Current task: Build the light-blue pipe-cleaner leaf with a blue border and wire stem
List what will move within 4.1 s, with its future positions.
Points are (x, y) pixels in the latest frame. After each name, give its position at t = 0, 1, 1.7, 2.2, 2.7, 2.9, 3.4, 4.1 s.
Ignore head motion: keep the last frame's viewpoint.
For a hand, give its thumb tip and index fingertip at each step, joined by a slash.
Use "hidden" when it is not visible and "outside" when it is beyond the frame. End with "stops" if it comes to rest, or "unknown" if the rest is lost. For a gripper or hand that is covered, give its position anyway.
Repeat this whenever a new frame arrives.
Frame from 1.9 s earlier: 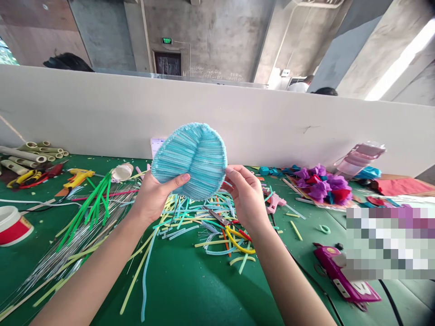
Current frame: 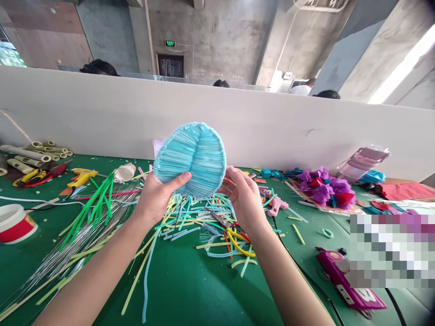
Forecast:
light-blue pipe-cleaner leaf: (192, 160) (216, 181) (206, 177) (199, 174) (178, 235) (192, 248) (197, 253) (197, 253)
multicolored pipe-cleaner bundle: hidden hidden hidden (237, 183) (237, 183) (232, 180) (207, 158) (207, 157)
left hand: (192, 175)/(186, 159) (193, 179)/(195, 179) (170, 162)/(173, 171) (180, 166)/(181, 167) (165, 204)/(164, 207) (175, 219)/(175, 223) (174, 197)/(168, 204) (206, 208)/(206, 197)
right hand: (231, 167)/(223, 169) (237, 167)/(232, 163) unknown

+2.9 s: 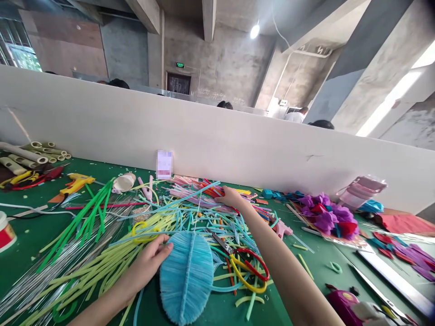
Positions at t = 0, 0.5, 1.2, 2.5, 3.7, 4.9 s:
light-blue pipe-cleaner leaf: (187, 274) (189, 288) stops
multicolored pipe-cleaner bundle: (239, 201) (216, 176) (215, 177) (209, 182) (194, 173) (211, 208)
left hand: (175, 240)/(173, 244) (176, 215)/(168, 222) (206, 228)/(206, 215) (208, 208)/(205, 195) (182, 178)/(194, 165) (174, 194)/(170, 187)
right hand: (216, 199)/(220, 192) (218, 176)/(215, 170) (215, 186)/(215, 179) (220, 184)/(220, 186) (208, 182)/(224, 161) (230, 217)/(220, 202)

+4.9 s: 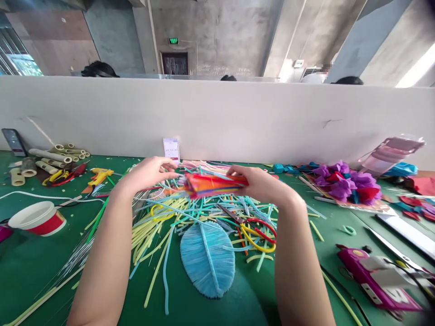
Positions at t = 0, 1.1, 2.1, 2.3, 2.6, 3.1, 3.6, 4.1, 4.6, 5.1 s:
multicolored pipe-cleaner bundle: (217, 184) (217, 184) (236, 188) (248, 189) (276, 189) (256, 192) stops
dark-blue pipe cleaner: hidden hidden (227, 182) (217, 173) (191, 154) (223, 174) (236, 169) (279, 192) (254, 193) (254, 193)
left hand: (182, 176)/(178, 170) (196, 184)/(196, 182) (181, 164)/(185, 168) (165, 155)/(167, 158) (131, 146)/(132, 149) (158, 155)/(160, 156) (184, 177)/(187, 156) (183, 204)/(180, 201) (205, 226)/(195, 221) (215, 207)/(205, 205)
right hand: (238, 191)/(226, 179) (237, 193)/(227, 181) (235, 192)/(229, 181) (245, 190)/(240, 178) (268, 187)/(264, 176) (233, 149)/(230, 136) (215, 169)/(210, 169) (227, 201)/(234, 205) (218, 226)/(215, 218) (210, 218)/(209, 215)

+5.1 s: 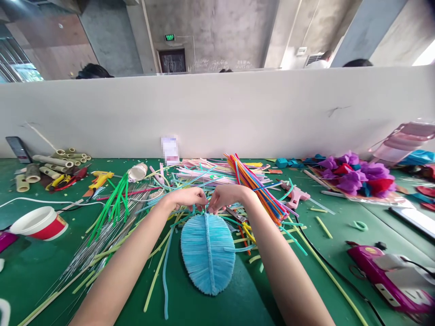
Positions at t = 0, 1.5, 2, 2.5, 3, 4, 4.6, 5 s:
light-blue pipe-cleaner leaf: (208, 252) (196, 204) (199, 214) (194, 220) (192, 223) (190, 216) stops
dark-blue pipe cleaner: (255, 190) (258, 180) (249, 181) (248, 178) (246, 178) (244, 175) (227, 177) (230, 176)
left hand: (215, 206)/(205, 204) (197, 167)/(197, 167) (199, 195)/(195, 189) (190, 196)/(188, 196) (189, 196)/(188, 196) (187, 198)/(185, 194) (181, 194)/(177, 196) (178, 190)/(178, 193)
right hand: (210, 218)/(210, 214) (207, 180)/(202, 182) (201, 187)/(197, 188) (198, 189)/(193, 192) (194, 189)/(190, 194) (197, 189)/(190, 193) (198, 184)/(190, 189) (201, 183)/(192, 188)

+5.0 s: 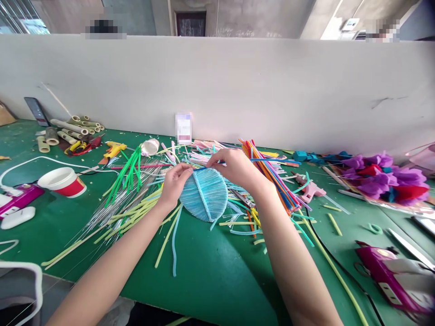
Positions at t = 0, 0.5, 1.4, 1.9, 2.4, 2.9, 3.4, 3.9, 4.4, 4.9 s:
light-blue pipe-cleaner leaf: (203, 194) (204, 198) (197, 188) (196, 187) (194, 186) (195, 183) (192, 177) (193, 171) (195, 171) (198, 172)
dark-blue pipe cleaner: (249, 160) (244, 156) (242, 170) (235, 173) (228, 176) (222, 177) (216, 172) (212, 155) stops
left hand: (193, 168)/(192, 172) (197, 171)/(193, 174) (185, 163)/(183, 167) (185, 163)/(184, 167) (181, 162)/(180, 165) (178, 161)/(177, 163) (171, 157)/(170, 160) (168, 160)/(169, 165) (168, 161)/(170, 167) (175, 162)/(177, 163)
right hand: (217, 164)/(207, 168) (216, 162)/(205, 166) (215, 162)/(206, 160) (212, 161)/(203, 160) (207, 165)/(201, 163) (202, 157)/(201, 162) (203, 155)/(199, 162) (209, 148)/(206, 162) (213, 149)/(205, 159) (214, 149)/(205, 158)

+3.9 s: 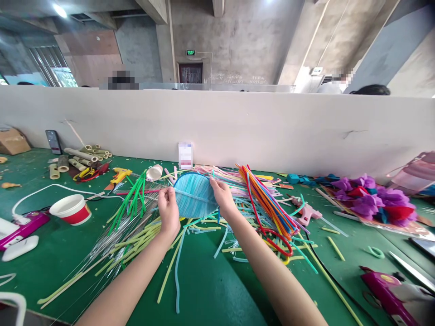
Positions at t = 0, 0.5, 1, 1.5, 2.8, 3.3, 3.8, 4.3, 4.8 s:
light-blue pipe-cleaner leaf: (195, 196) (197, 196) (199, 196) (205, 209) (211, 233) (209, 233) (212, 233) (210, 239) (213, 245)
dark-blue pipe cleaner: (212, 181) (213, 179) (214, 179) (226, 206) (232, 236) (233, 236) (238, 234) (244, 238) (274, 207)
left hand: (173, 186)/(173, 190) (173, 187)/(174, 192) (179, 188)/(180, 188) (194, 195)/(191, 194) (204, 209)/(204, 212) (203, 208)/(204, 212) (207, 212)/(206, 212) (203, 208)/(206, 211) (209, 218)/(208, 215)
right hand: (209, 175)/(207, 187) (213, 176)/(206, 184) (214, 175)/(206, 183) (225, 197)/(215, 196) (229, 215)/(219, 219) (225, 217)/(217, 218) (231, 217)/(227, 211) (233, 218)/(232, 211) (271, 206)/(264, 199)

